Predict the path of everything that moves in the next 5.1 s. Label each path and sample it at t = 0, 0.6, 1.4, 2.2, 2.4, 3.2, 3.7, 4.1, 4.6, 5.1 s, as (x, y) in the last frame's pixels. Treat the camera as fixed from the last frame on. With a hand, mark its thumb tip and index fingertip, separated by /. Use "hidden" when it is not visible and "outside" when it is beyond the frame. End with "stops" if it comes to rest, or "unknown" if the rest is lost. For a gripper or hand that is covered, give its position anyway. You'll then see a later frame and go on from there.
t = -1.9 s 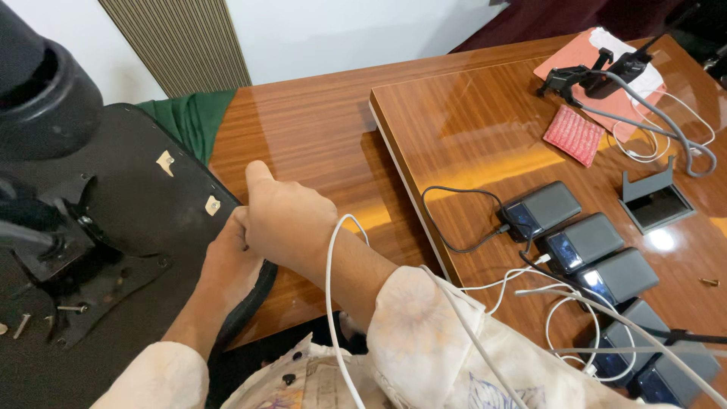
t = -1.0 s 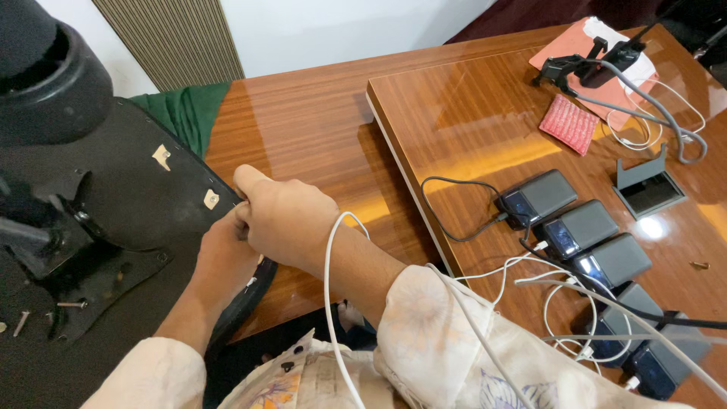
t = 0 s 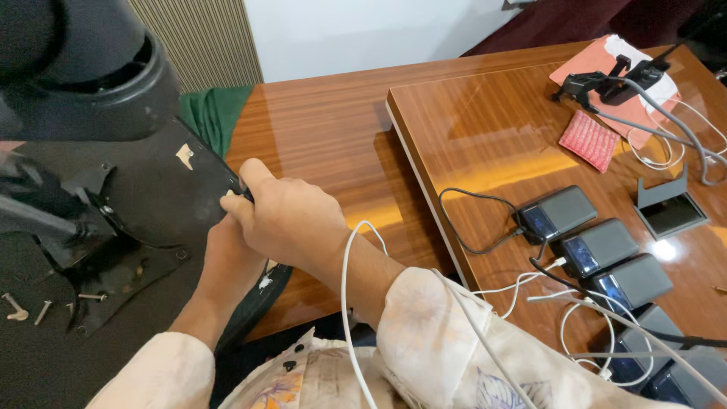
black-handled screwdriver: (245, 193) (235, 208) (246, 209) (265, 188) (263, 188) (257, 188) (253, 188) (245, 197) hidden hidden
left hand: (276, 219)/(271, 212) (275, 235)/(272, 222) (281, 231)/(267, 210) (286, 230)/(273, 214) (281, 223)/(262, 209) (284, 223)/(277, 203) (284, 225)/(278, 208) (275, 221)/(260, 210) (273, 230)/(262, 208) (279, 226)/(264, 210)
right hand: (227, 201)/(254, 194) (223, 222)/(243, 196) (236, 222)/(260, 204) (265, 227)/(245, 211) (251, 220)/(244, 192) (253, 212)/(254, 194) (264, 217)/(255, 200) (250, 213)/(261, 196) (236, 208)/(248, 193) (240, 202)/(254, 191)

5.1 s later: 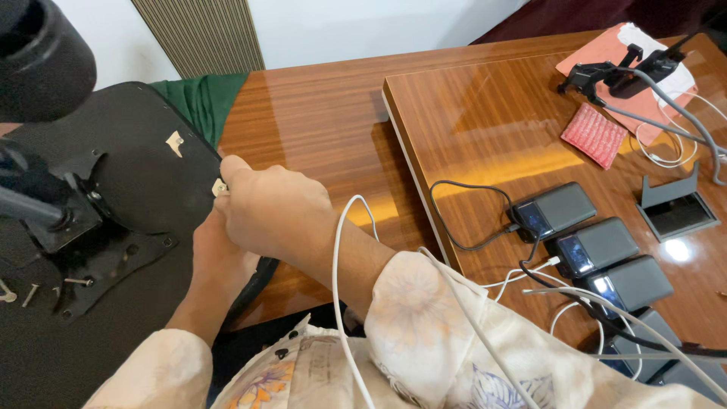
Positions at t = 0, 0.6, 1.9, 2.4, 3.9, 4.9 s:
left hand: (268, 221)/(253, 204) (271, 221)/(252, 194) (257, 229)/(255, 212) (259, 216)/(250, 198) (301, 361)/(294, 356) (271, 358)/(265, 365)
right hand: (222, 198)/(239, 187) (223, 197)/(239, 190) (228, 223)/(228, 203) (220, 214)/(222, 190) (230, 187)/(228, 170) (222, 165)/(225, 150)

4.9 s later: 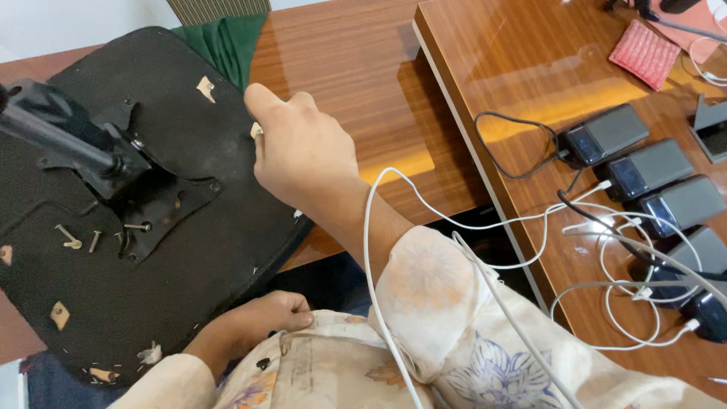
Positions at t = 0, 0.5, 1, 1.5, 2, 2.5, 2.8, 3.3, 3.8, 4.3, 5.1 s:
left hand: (313, 321)/(308, 327) (281, 185)/(271, 162) (306, 178)/(287, 158) (306, 176)/(291, 157) (309, 181)/(293, 156) (305, 181)/(291, 164) (306, 177)/(289, 161) (305, 178)/(289, 165) (304, 172)/(289, 163) (308, 174)/(292, 157) (306, 169)/(286, 151)
right hand: (260, 133)/(262, 116) (259, 175)/(265, 162) (262, 157)/(254, 131) (260, 159)/(242, 120) (257, 158)/(238, 140) (254, 156)/(242, 133) (260, 156)/(254, 124) (263, 160)/(251, 120) (266, 152)/(250, 116) (267, 150)/(253, 122) (267, 149)/(256, 121)

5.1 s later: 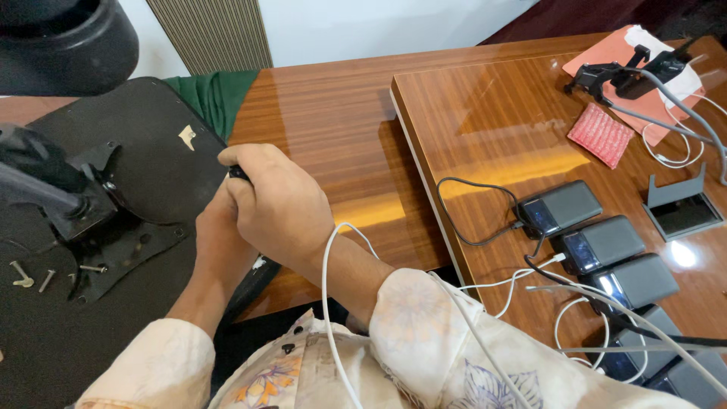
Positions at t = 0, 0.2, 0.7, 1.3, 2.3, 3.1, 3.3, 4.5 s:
left hand: (274, 203)/(257, 185) (269, 200)/(253, 185) (272, 200)/(247, 179) (279, 205)/(265, 182) (274, 209)/(262, 192) (271, 208)/(261, 194) (269, 214)/(256, 192) (244, 237)/(232, 223)
right hand: (231, 181)/(223, 156) (224, 187)/(221, 172) (220, 191)/(218, 176) (223, 189)/(220, 178) (218, 190)/(254, 185) (236, 193)/(239, 179) (243, 206)/(237, 202) (204, 233)/(178, 215)

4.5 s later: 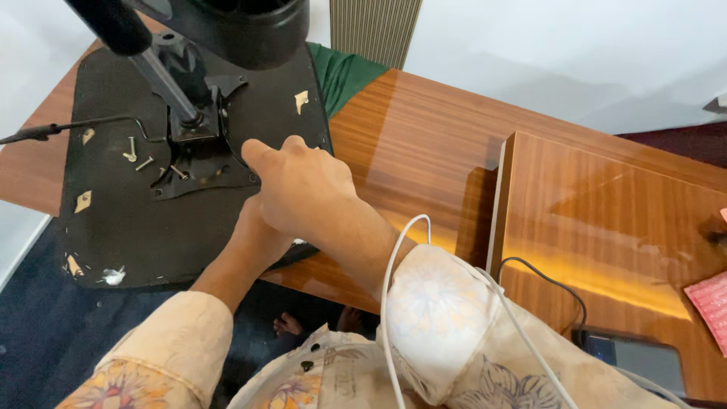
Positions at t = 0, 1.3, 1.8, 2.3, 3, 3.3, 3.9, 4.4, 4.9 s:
black-handled screwdriver: hidden hidden hidden hidden (213, 209) (221, 210) (239, 190) (233, 206) (221, 215)
left hand: (303, 209)/(300, 192) (276, 241)/(265, 228) (261, 235)/(260, 235) (245, 255)/(245, 249) (228, 269)/(228, 254) (267, 248)/(265, 231) (279, 264)/(273, 250) (282, 262)/(281, 247) (284, 239)/(285, 219)
right hand: (272, 195)/(261, 169) (264, 180)/(250, 147) (260, 171)/(250, 139) (242, 211)/(222, 176) (215, 218)/(196, 190) (212, 221)/(214, 201) (245, 201)/(227, 161) (195, 221)/(228, 215) (224, 227)/(224, 189)

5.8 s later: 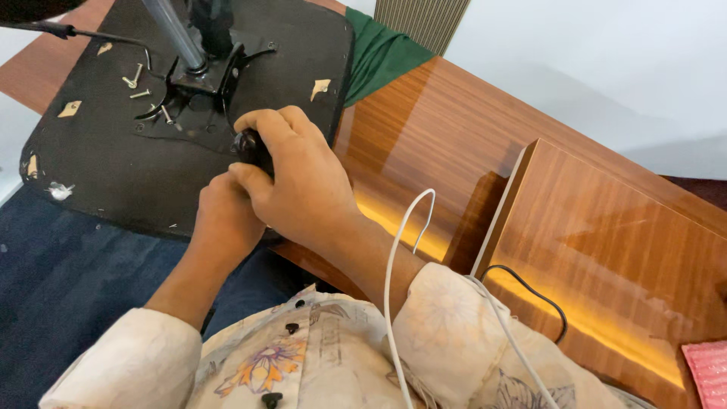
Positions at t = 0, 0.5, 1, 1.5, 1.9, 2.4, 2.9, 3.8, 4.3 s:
black-handled screwdriver: (252, 151) (255, 167) (254, 160) (249, 155) (249, 154) (258, 173) (263, 158) (244, 150) (264, 158)
left hand: (274, 188)/(266, 187) (277, 182)/(259, 161) (286, 189)/(271, 170) (275, 192)/(268, 178) (283, 188)/(271, 170) (288, 198)/(280, 182) (286, 193)/(277, 185) (282, 182)/(267, 153) (287, 189)/(278, 169)
right hand: (239, 171)/(243, 129) (221, 168)/(221, 143) (230, 162)/(226, 145) (230, 168)/(229, 136) (229, 158)/(221, 142) (197, 173)/(235, 185) (231, 165)/(246, 136) (243, 151)/(223, 113) (234, 157)/(225, 135)

